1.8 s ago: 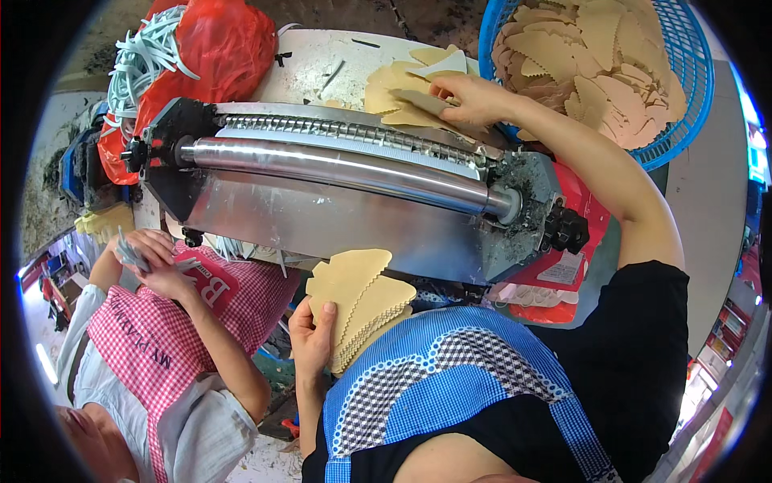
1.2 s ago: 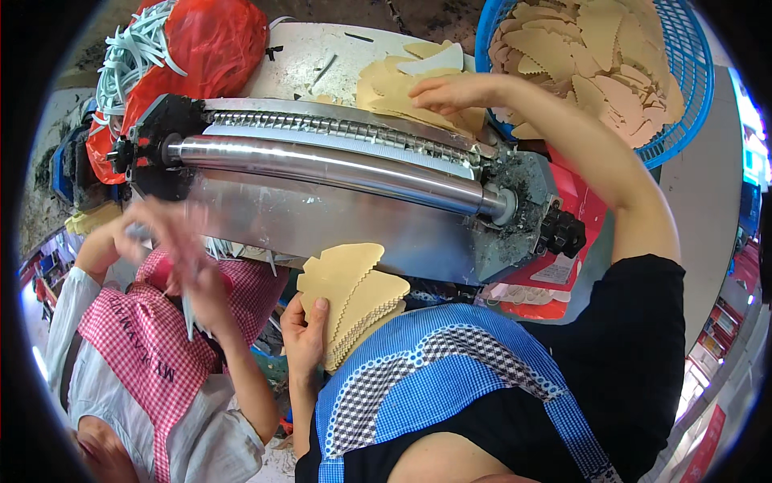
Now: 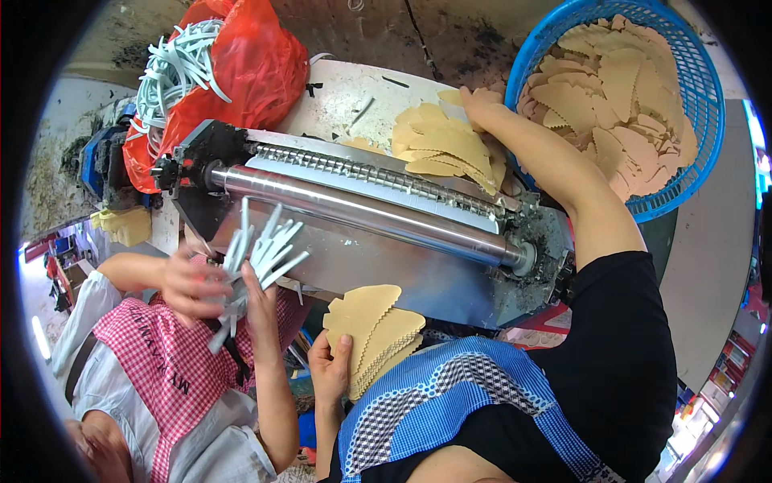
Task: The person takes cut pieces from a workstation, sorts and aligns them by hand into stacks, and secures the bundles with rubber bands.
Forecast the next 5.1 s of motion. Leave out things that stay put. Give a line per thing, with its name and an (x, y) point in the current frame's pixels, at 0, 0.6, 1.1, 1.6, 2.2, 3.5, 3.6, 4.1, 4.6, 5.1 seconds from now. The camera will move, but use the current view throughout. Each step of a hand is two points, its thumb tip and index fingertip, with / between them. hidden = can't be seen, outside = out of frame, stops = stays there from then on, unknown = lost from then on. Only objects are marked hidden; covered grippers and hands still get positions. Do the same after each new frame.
stack of tan zigzag-edged pieces: (372, 334) (365, 338) (381, 328) (374, 337) (372, 342) (383, 361) (380, 360) (393, 354) (395, 353) (387, 350)
tan zigzag-edged piece: hidden hidden hidden hidden hidden (388, 320) (417, 285) hidden hidden hidden
tan zigzag-edged piece: hidden hidden hidden hidden hidden hidden hidden (398, 328) (467, 240) hidden
left hand: (345, 336)/(349, 331) (340, 338)/(345, 334) (354, 330)/(357, 323) (349, 342)/(353, 333) (344, 348)/(348, 338) (376, 340)/(375, 325) (371, 343)/(366, 332) (383, 323)/(392, 316) (389, 337)/(384, 324) (372, 330)/(368, 327)
right hand: (476, 128)/(467, 95) (460, 118)/(453, 95) (468, 166)/(463, 148) (447, 156)/(434, 139) (430, 98)/(428, 97) (415, 327)/(422, 324) (451, 304)/(446, 303) (421, 324)/(416, 314) (473, 256)/(465, 252) (439, 305)/(442, 301)

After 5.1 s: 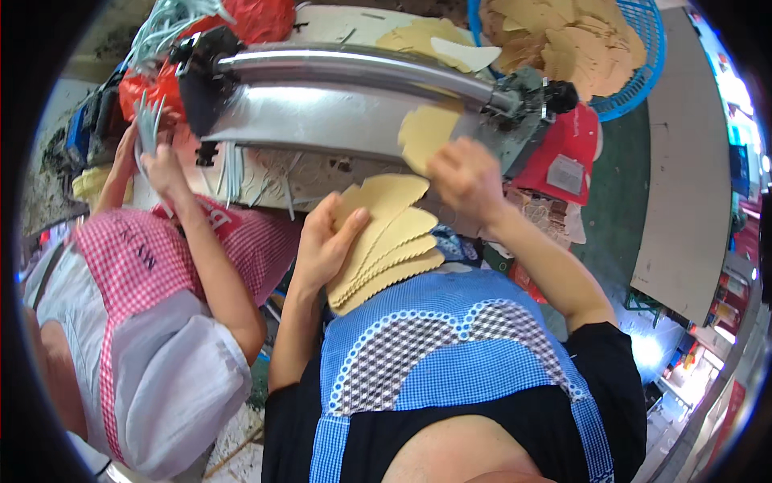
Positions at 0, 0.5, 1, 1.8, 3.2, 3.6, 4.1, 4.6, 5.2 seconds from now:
left hand: (365, 211)/(359, 214) (374, 227)/(366, 226) (380, 229)/(375, 223) (376, 215)/(374, 208) (363, 234)/(353, 211) (360, 245)/(348, 230) (366, 228)/(353, 218) (370, 227)/(357, 216) (368, 233)/(357, 219)
right hand: (435, 180)/(438, 171) (455, 145)/(443, 153) (467, 125)/(453, 126) (466, 122)/(449, 123) (492, 13)/(487, 21) (421, 79)/(424, 64) (440, 40)/(442, 31) (456, 61)/(445, 50) (457, 26)/(453, 20)

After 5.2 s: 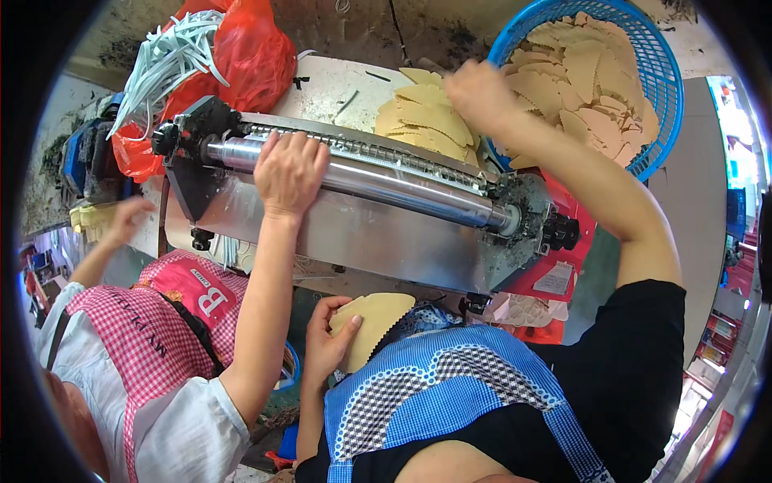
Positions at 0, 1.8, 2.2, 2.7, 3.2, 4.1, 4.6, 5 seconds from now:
stack of tan zigzag-edged pieces: (372, 324) (379, 321) (381, 335) (384, 343) (345, 318) (377, 336) (364, 326) (364, 336)
tan zigzag-edged piece: hidden hidden (386, 295) (404, 280) (423, 241) hidden hidden hidden
tan zigzag-edged piece: hidden hidden hidden hidden hidden (381, 296) (418, 222) hidden
left hand: (358, 318)/(349, 302) (354, 296)/(354, 305) (369, 306)/(368, 302) (380, 333)/(378, 311) (335, 299)/(338, 286) (367, 309)/(363, 298) (349, 313)/(347, 305) (350, 319)/(346, 306)
right hand: (467, 99)/(464, 91) (442, 202)/(442, 191) (417, 300)/(424, 299) (448, 278)/(434, 283) (454, 270)/(437, 276) (400, 298)/(406, 293) (450, 244)/(434, 240) (449, 254)/(438, 255)

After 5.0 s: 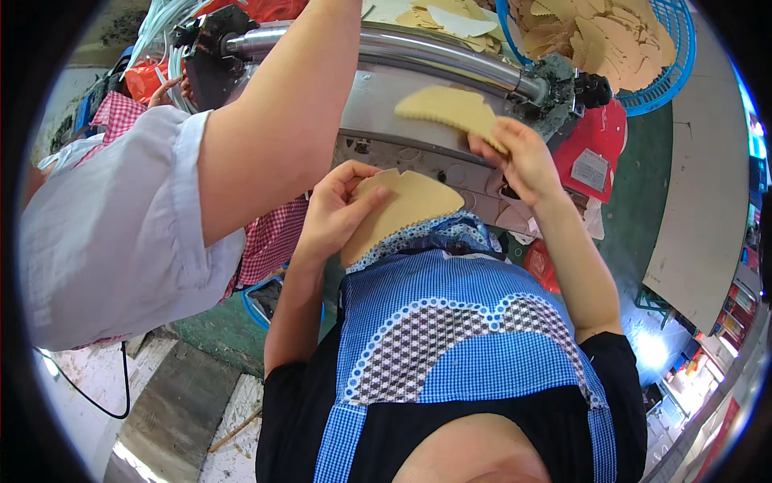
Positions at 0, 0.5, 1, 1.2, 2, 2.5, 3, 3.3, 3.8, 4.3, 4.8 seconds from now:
stack of tan zigzag-edged pieces: (403, 209) (408, 206) (417, 204) (421, 206) (392, 207) (414, 194) (411, 171) (414, 182) (399, 192) (362, 196) hidden
tan zigzag-edged piece: hidden hidden (419, 180) (423, 167) (452, 115) hidden hidden hidden hidden hidden hidden
tan zigzag-edged piece: hidden hidden hidden hidden hidden hidden hidden hidden (399, 182) (441, 101) hidden
left hand: (389, 185)/(383, 177) (394, 182)/(391, 176) (413, 186)/(410, 176) (416, 197)/(414, 177) (381, 199)/(377, 180) (407, 165)/(402, 169) (404, 189)/(403, 186) (408, 187)/(407, 197) (415, 201)/(415, 190) (369, 205)/(371, 202) (422, 180)/(424, 176)
right hand: (490, 120)/(478, 124) (486, 146)/(478, 151) (444, 172)/(454, 173) (455, 158)/(462, 173) (484, 134)/(472, 132) (438, 160)/(442, 177) (470, 127)/(456, 133) (438, 168)/(444, 189) (445, 175)/(443, 196) (468, 113)/(454, 125) (492, 100)/(477, 100)

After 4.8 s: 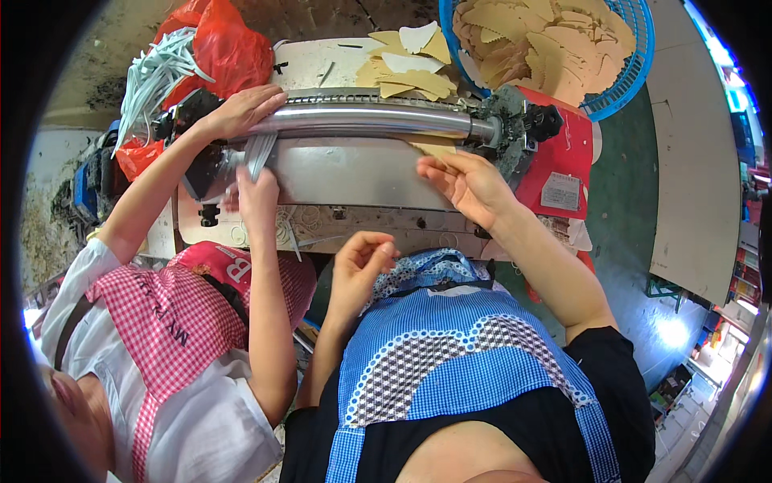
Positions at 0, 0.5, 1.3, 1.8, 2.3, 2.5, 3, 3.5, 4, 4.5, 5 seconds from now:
loose pile of tan cut pieces: (410, 66) (410, 66) (410, 66) (410, 66) (410, 66) (410, 66) (410, 66) (410, 66) (408, 71) (397, 73) (397, 75)
tan and white cut piece: (417, 36) (417, 36) (391, 30) (324, 83) (353, 70) outside hidden hidden hidden hidden hidden
tan and white cut piece: hidden hidden (406, 63) (406, 63) (406, 63) (406, 63) (393, 78) (375, 28) hidden hidden hidden
left hand: (389, 243)/(392, 237) (371, 259)/(371, 254) (365, 266)/(365, 262) (332, 110)/(340, 96) (366, 129)/(379, 108) (332, 153)/(336, 138) (380, 76)/(364, 66) (355, 36)/(350, 34) (388, 95)/(373, 94) (388, 99)/(380, 96) (383, 91)/(383, 62)
right hand: (445, 147)/(430, 151) (404, 99)/(392, 70) (413, 35)/(403, 24) (424, 82)/(391, 69) (368, 68)/(339, 65) outside (419, 88)/(408, 81) (414, 92)/(406, 86) (433, 95)/(432, 110) (408, 84)/(413, 97) (406, 87)/(415, 85)

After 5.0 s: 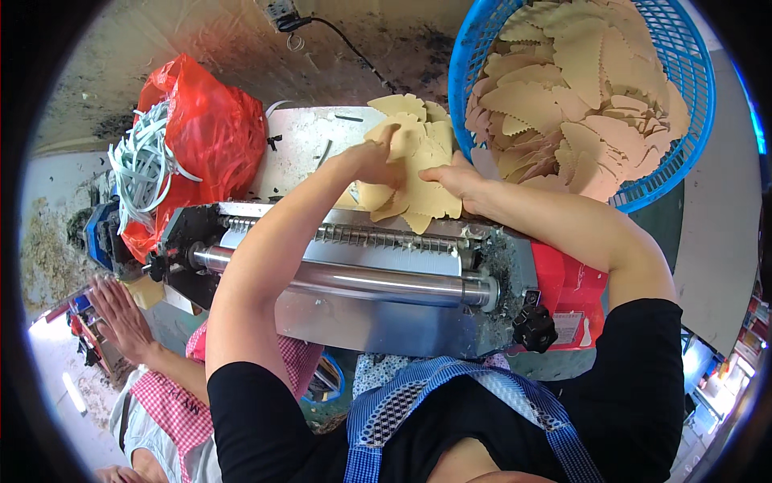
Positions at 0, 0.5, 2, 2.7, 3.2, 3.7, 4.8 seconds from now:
loose pile of tan cut pieces: (410, 163) (448, 173) (614, 60) hidden hidden hidden hidden
bundle of white cut pieces: hidden hidden hidden hidden (581, 321) (471, 372) (432, 381)
white rubber band: hidden hidden hidden hidden (588, 313) (477, 362) (449, 392)
left hand: (395, 174)/(398, 133) (388, 181)/(399, 106) (528, 15)/(515, 15) (455, 189)/(459, 145) (496, 402)/(506, 376) (471, 399)/(455, 357) (426, 399)/(420, 371)
right hand: (421, 172)/(433, 160) (435, 167)/(427, 132) (578, 77)/(576, 43) (666, 261)/(661, 265) (566, 340)/(590, 319) (533, 390)/(532, 385) (480, 403)/(481, 400)

